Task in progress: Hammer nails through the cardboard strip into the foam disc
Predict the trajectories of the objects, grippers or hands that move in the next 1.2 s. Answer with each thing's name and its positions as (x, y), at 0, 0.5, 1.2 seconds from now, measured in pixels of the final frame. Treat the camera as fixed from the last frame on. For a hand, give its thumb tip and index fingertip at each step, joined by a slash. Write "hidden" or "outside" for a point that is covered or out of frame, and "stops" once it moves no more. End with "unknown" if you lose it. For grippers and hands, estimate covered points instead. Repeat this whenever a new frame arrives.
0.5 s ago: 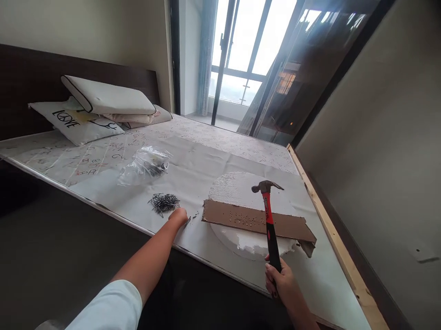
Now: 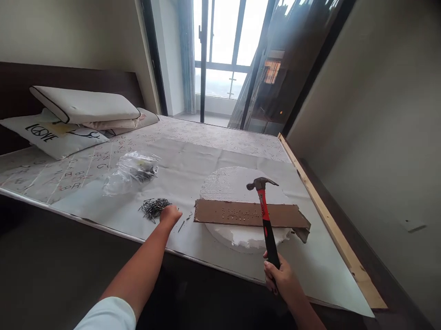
red and black claw hammer: (267, 226) (275, 222) (280, 225)
small metal nail: hidden (229, 203) (248, 210)
left hand: (179, 215)/(177, 215) (234, 204)/(234, 205) (250, 211)/(252, 212)
right hand: (263, 258)/(264, 258) (272, 255)/(273, 254) (279, 260)/(279, 259)

